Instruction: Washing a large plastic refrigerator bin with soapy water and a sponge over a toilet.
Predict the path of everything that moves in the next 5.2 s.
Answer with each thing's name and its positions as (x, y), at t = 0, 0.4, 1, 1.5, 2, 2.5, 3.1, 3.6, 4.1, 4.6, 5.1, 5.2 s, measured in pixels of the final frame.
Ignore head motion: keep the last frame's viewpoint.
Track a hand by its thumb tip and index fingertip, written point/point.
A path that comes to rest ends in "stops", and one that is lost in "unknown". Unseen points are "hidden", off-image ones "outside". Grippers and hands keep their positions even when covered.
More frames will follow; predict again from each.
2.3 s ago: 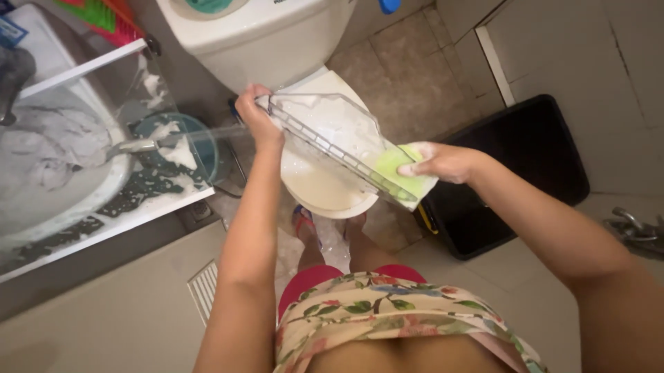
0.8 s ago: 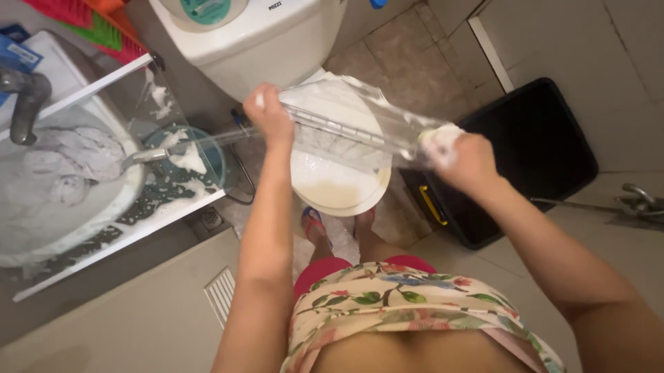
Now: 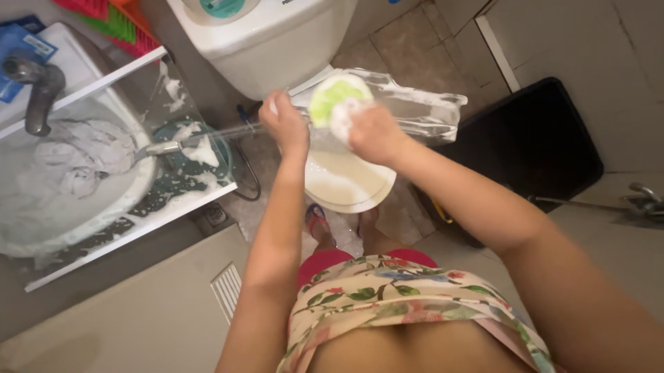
clear plastic refrigerator bin: (379, 112) (363, 114) (378, 107) (361, 128) (365, 127) (398, 96) (389, 75) (377, 81) (372, 73) (349, 92) (338, 94) (338, 89)
soapy yellow-green sponge: (338, 100) (444, 116) (284, 96) (387, 76) (399, 94) (400, 63) (415, 146) (428, 182) (400, 163) (405, 116) (384, 99) (390, 138)
left hand: (283, 94)/(286, 97) (281, 98)/(285, 96) (268, 99)/(279, 88) (283, 75)/(292, 80) (302, 85)/(303, 82) (368, 123)/(364, 119) (383, 94)/(386, 94) (345, 91)/(368, 90) (362, 101)/(370, 105) (328, 117)/(340, 123) (293, 116)/(304, 125) (287, 112)/(298, 120)
right hand: (344, 135)/(336, 127) (419, 131)/(433, 135) (278, 109)/(279, 92) (383, 71)/(389, 62) (383, 105)/(397, 91) (382, 63)/(398, 60) (406, 156)/(427, 143) (430, 190)/(430, 177) (402, 169)/(396, 159) (396, 121)/(403, 112) (376, 94)/(383, 87) (383, 127)/(382, 127)

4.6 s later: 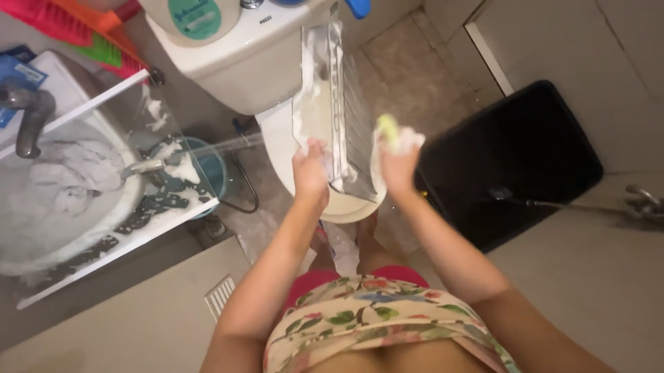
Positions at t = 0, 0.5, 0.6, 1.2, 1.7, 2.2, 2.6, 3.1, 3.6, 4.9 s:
clear plastic refrigerator bin: (332, 114) (322, 116) (321, 111) (327, 111) (332, 133) (313, 124) (301, 123) (304, 125) (298, 131) (308, 144)
soapy yellow-green sponge: (392, 133) (374, 113) (382, 151) (321, 59) hidden hidden hidden outside hidden hidden
left hand: (312, 139)/(325, 144) (277, 140)/(289, 147) (270, 136)/(283, 142) (283, 123)/(295, 126) (283, 136)/(285, 133) (264, 146)/(271, 142) (255, 160)/(256, 152) (259, 161)/(260, 156) (251, 149)/(259, 147) (278, 177)/(279, 173)
right hand: (380, 142)/(386, 133) (364, 111)/(371, 103) (373, 142)/(373, 142) (318, 54)/(318, 43) outside (232, 123)/(228, 121) (208, 137)/(211, 139) (221, 125)/(219, 131) (234, 111)/(221, 117) (338, 189)/(316, 172)

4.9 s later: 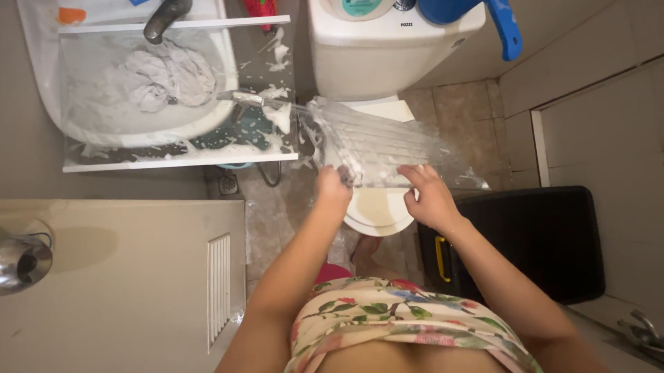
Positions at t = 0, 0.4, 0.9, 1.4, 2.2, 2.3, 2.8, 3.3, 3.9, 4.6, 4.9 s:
clear plastic refrigerator bin: (384, 147) (383, 137) (394, 136) (412, 148) (413, 132) (414, 131) (413, 132) (418, 133) (393, 130) (419, 130) (457, 128)
left hand: (331, 165)/(332, 162) (334, 152)/(336, 146) (371, 151)/(379, 152) (328, 106)/(328, 103) (314, 110)/(316, 107) (314, 119)/(315, 115) (326, 140)/(326, 130) (341, 142)/(331, 146) (320, 181)/(319, 188) (330, 177)/(346, 177) (359, 182)/(360, 189)
right hand: (411, 192)/(399, 171) (397, 178)/(400, 146) (442, 145)/(436, 126) (401, 133)/(390, 121) (375, 119)/(367, 111) (377, 117)/(370, 109) (373, 117)/(364, 112) (362, 128)/(356, 123) (407, 117)/(416, 118) (416, 171)/(433, 141) (450, 187)/(467, 155)

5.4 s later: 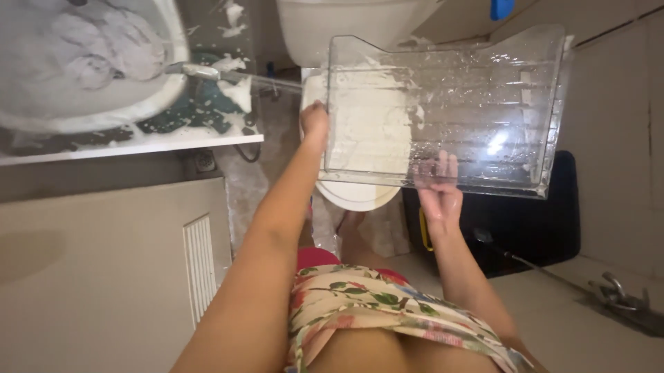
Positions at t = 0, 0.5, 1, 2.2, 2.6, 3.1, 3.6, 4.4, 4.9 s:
clear plastic refrigerator bin: (441, 116) (436, 113) (388, 108) (418, 87) (422, 73) (402, 75) (409, 114) (407, 150) (399, 155)
left hand: (320, 100)/(328, 109) (311, 87)/(318, 95) (348, 108)/(330, 85) (289, 80)/(301, 85) (286, 45)/(295, 46) (319, 67)/(319, 65) (342, 124)/(333, 108) (308, 74)/(326, 73) (327, 94)/(329, 96)
right hand: (434, 187)/(453, 154) (417, 186)/(435, 158) (382, 176)/(391, 142) (414, 101)/(420, 85) (411, 92)/(428, 75) (397, 100)/(399, 83) (439, 120)/(432, 107) (425, 114)/(406, 105) (411, 119)/(394, 114)

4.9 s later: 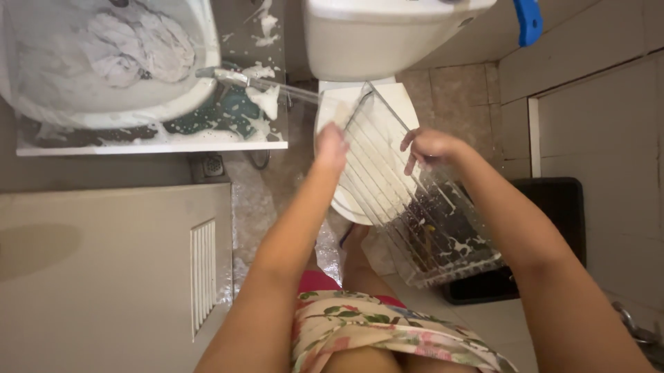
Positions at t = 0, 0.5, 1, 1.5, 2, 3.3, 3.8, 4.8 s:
clear plastic refrigerator bin: (407, 189) (416, 208) (413, 195) (402, 174) (400, 156) (398, 129) (381, 124) (399, 117)
left hand: (337, 123)/(338, 124) (362, 164)/(357, 160) (365, 157)/(350, 147) (361, 149)/(344, 139) (311, 117)/(318, 120) (312, 127)/(314, 122) (299, 132)/(296, 125) (321, 132)/(321, 121)
right hand: (421, 157)/(403, 149) (427, 179)/(404, 167) (434, 175)/(410, 161) (438, 160)/(426, 148) (458, 172)/(442, 159) (389, 125)/(382, 122) (411, 125)/(404, 121) (466, 137)/(458, 134)

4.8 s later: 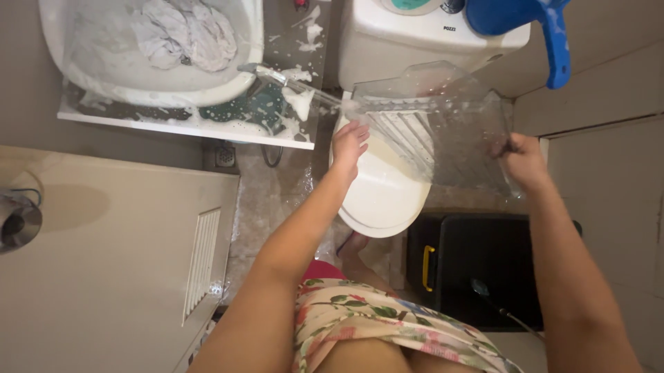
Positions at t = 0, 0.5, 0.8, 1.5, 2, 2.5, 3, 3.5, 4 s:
clear plastic refrigerator bin: (436, 126) (437, 150) (443, 149) (367, 180) (334, 178) (343, 180) (393, 179) (469, 196) (534, 183)
left hand: (358, 129)/(358, 120) (340, 136)/(343, 149) (355, 176)/(363, 178) (316, 224)/(317, 223) (273, 238)/(276, 235) (261, 246)/(271, 236) (294, 192)/(296, 192) (353, 144)/(354, 146) (372, 112)/(372, 114)
right hand: (498, 155)/(491, 151) (468, 162)/(458, 152) (435, 178)/(429, 177) (376, 124)/(372, 121) (364, 104)/(357, 106) (418, 138)/(419, 136) (489, 197)/(492, 174) (536, 258)/(557, 226) (556, 256)/(586, 213)

